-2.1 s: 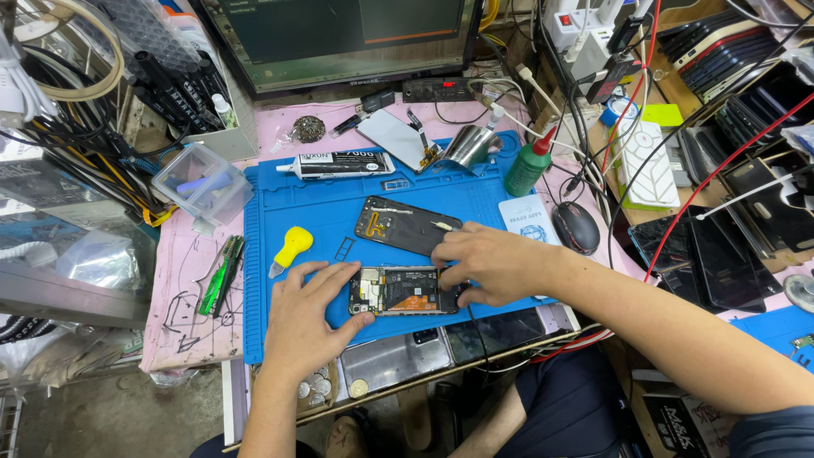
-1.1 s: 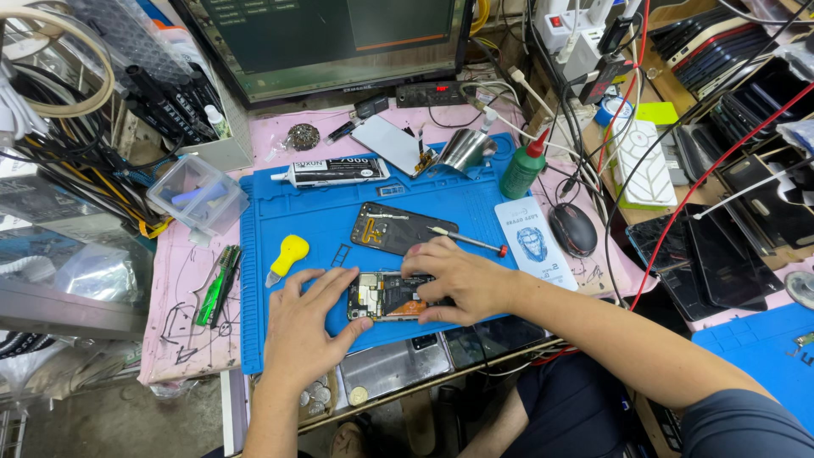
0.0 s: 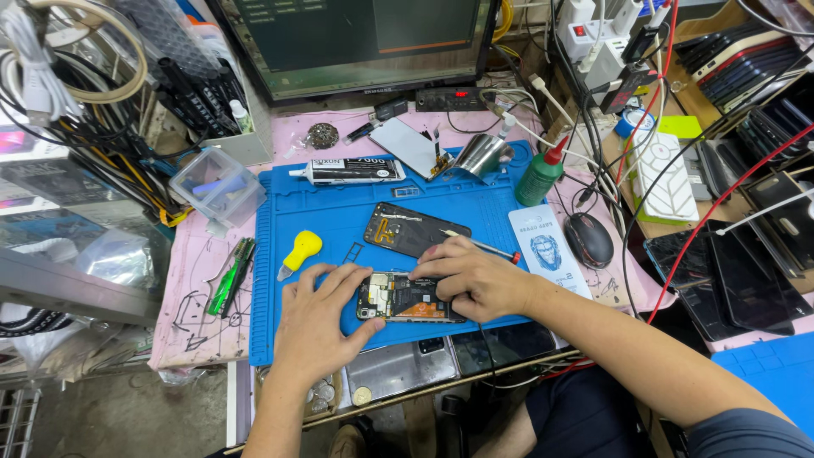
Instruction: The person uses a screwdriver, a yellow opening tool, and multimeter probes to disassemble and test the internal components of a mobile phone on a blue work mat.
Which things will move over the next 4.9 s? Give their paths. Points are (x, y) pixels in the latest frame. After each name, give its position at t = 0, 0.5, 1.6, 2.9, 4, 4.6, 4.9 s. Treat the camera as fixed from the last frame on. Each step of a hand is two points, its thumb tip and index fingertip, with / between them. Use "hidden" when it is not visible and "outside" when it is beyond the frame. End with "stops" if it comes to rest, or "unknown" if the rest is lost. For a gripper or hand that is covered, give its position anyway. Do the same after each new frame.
thin screwdriver with red cap: (483, 246) (483, 246) (483, 246) (483, 246) (483, 246) (470, 233) (466, 228)
left hand: (382, 327)/(366, 272) (381, 325)/(366, 271) outside outside (556, 415)/(556, 401) (427, 243)/(437, 204) (445, 243)/(457, 224)
right hand: (457, 301)/(453, 300) (458, 287)/(454, 289) (481, 246)/(461, 224) (476, 239)/(462, 217) (471, 235)/(465, 224) stops

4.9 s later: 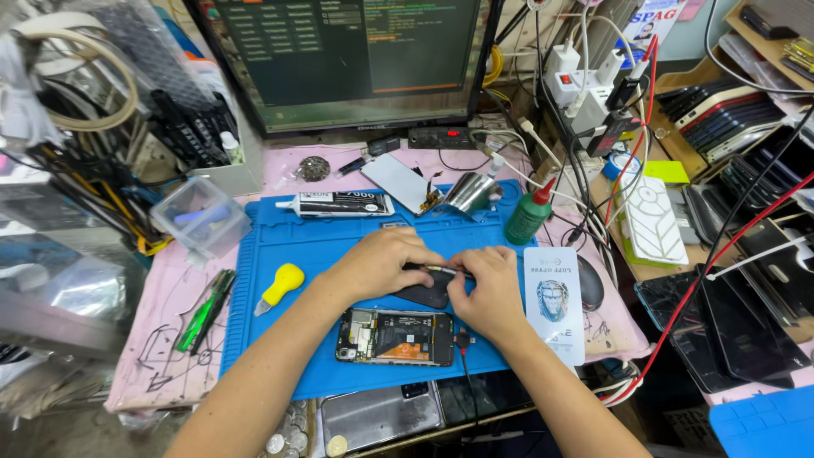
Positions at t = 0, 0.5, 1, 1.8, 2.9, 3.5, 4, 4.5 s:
thin screwdriver with red cap: (450, 271) (456, 269) (467, 259) (457, 262) (456, 261) (457, 263) (460, 260) (478, 246)
opened phone with exposed battery: (394, 337) (394, 337) (394, 337) (418, 337) (392, 335) (394, 344) (397, 345) (395, 338)
left hand: (429, 284)/(442, 265) (420, 262)/(425, 253) (401, 268)/(414, 262) (435, 373)/(432, 326) (438, 367)/(437, 318) (436, 367)/(425, 317) (437, 369)/(433, 321) (364, 326)/(355, 303)
right hand: (458, 276)/(453, 267) (456, 275)/(452, 267) (468, 264)/(467, 256) (459, 271)/(458, 259) (459, 270)/(458, 258) (458, 270)/(458, 258) (461, 269)/(460, 254) (482, 255)/(483, 238)

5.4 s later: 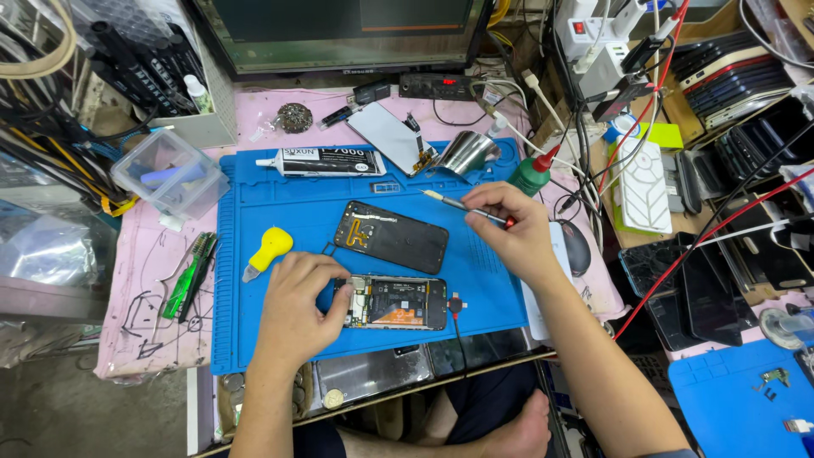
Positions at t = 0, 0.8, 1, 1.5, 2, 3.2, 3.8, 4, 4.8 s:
thin screwdriver with red cap: (468, 209) (520, 267) (504, 266) (504, 264) (505, 262) (514, 267) (472, 259) stops
opened phone with exposed battery: (390, 303) (401, 302) (390, 305) (372, 300) (372, 301) (399, 305) (391, 302) (390, 302) (384, 303)
left hand: (347, 287)/(343, 278) (390, 320)/(393, 302) (429, 342)/(441, 318) (430, 332)/(448, 321) (423, 331)/(443, 324) (404, 337)/(393, 276) (394, 344)/(373, 278) stops
right hand: (469, 219)/(471, 203) (505, 269)/(502, 260) (491, 266)/(484, 256) (485, 269)/(478, 260) (485, 271)/(478, 261) (480, 272)/(477, 262) (441, 312)/(436, 284) (432, 327)/(435, 285) (431, 336)/(437, 280)

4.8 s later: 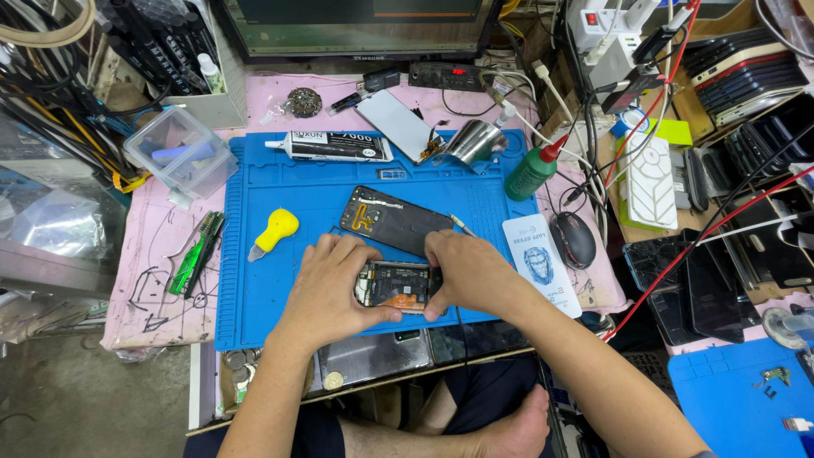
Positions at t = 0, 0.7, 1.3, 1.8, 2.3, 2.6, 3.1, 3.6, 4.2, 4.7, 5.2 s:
small black plastic cover piece: (434, 282) (428, 209) (424, 215) stops
left hand: (399, 324)/(377, 261) (399, 324)/(377, 263) (399, 324)/(377, 262) (401, 325)/(378, 261) (402, 320)/(380, 259) (403, 320)/(381, 259) (403, 324)/(381, 260) (404, 324)/(380, 260) (403, 325)/(380, 261) (435, 278)/(435, 272) (435, 277)/(434, 271)
right hand: (432, 320)/(441, 265) (441, 200)/(443, 185) (469, 288)/(461, 267) (460, 308)/(457, 284) (458, 301)/(460, 283) (459, 300)/(458, 281) (457, 299)/(458, 282) (457, 301)/(459, 284) (457, 300)/(459, 280) (454, 299)/(458, 281) (461, 298)/(458, 279)

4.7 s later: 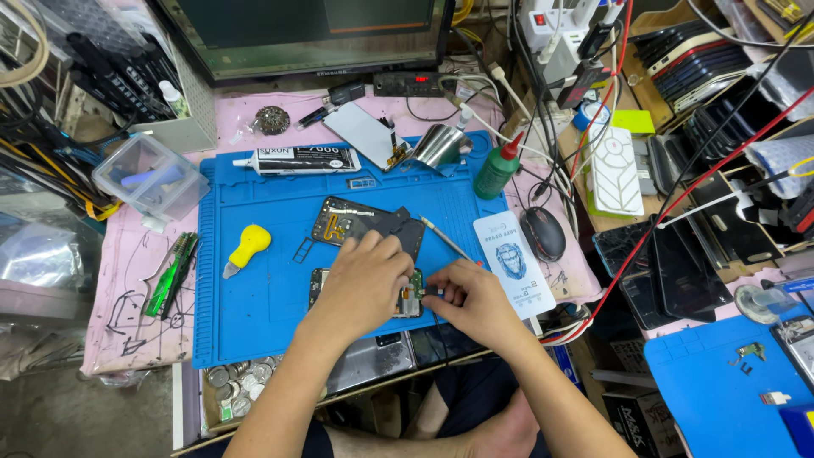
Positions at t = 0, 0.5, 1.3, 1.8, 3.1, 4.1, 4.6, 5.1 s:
left hand: (405, 283)/(404, 277) (406, 282)/(405, 276) (405, 279)/(408, 275) (407, 279)/(410, 274) (406, 281)/(401, 277) (401, 274)/(405, 276) (412, 297)/(412, 269) (363, 269)/(359, 253)
right hand: (426, 303)/(429, 284) (434, 300)/(429, 282) (444, 299)/(430, 281) (443, 298)/(430, 282) (441, 297)/(429, 281) (440, 299)/(429, 283) (438, 299)/(427, 282) (621, 258)/(696, 227)

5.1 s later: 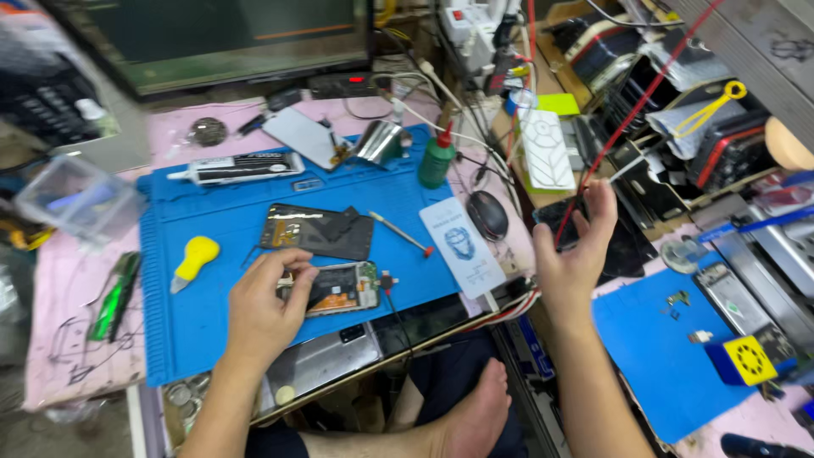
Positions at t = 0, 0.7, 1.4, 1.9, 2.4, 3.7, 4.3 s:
multimeter probe with red lead: hidden (520, 376) (448, 413) (426, 371) (421, 252) (407, 273) (407, 276)
multimeter probe with black lead: hidden (526, 379) (429, 372) (362, 368) (298, 324) (302, 312) (306, 312)
left hand: (309, 274)/(303, 259) (433, 383)/(424, 310) (450, 424)/(452, 394) (375, 413)/(382, 350) (322, 313)/(313, 305) (328, 301)/(318, 293) (332, 302)/(322, 293)
right hand: (544, 230)/(599, 193) (556, 358)/(541, 355) (412, 435)/(354, 419) (407, 386)/(402, 360) (430, 248)/(423, 248) (394, 278)/(398, 271) (390, 281)/(395, 276)

